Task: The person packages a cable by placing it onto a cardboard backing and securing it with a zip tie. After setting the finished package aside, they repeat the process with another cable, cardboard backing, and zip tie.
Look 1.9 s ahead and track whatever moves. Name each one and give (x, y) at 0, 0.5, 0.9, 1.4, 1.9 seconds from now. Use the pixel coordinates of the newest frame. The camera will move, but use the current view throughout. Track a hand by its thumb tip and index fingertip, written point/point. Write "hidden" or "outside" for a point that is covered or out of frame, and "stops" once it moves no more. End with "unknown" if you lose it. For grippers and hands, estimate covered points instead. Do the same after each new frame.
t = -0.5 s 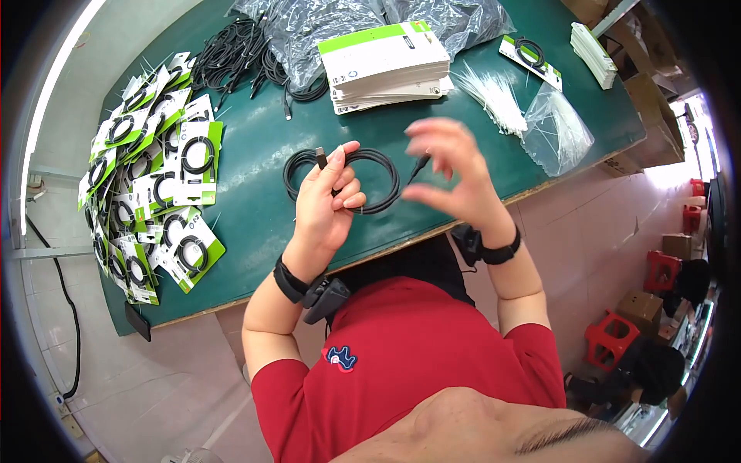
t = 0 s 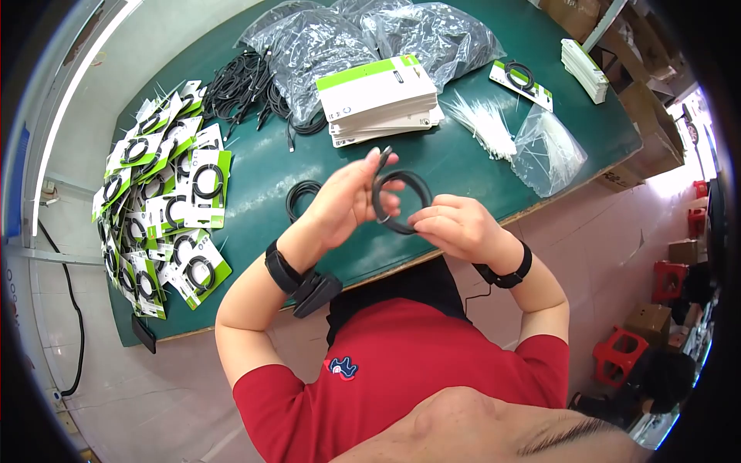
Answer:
coiled black cable: (402, 201) (448, 191) (494, 158) (381, 228) (381, 231)
green and white cardboard backing: (375, 88) (377, 84) (380, 144) (386, 232) (386, 236)
left hand: (380, 161)/(397, 160) (366, 113)/(374, 94) (351, 186)/(361, 162) (380, 267)/(387, 256) (378, 270)/(385, 259)
right hand: (424, 233)/(425, 230) (455, 219)/(464, 214) (482, 195)/(498, 187) (394, 254)/(392, 246) (395, 260)/(394, 254)

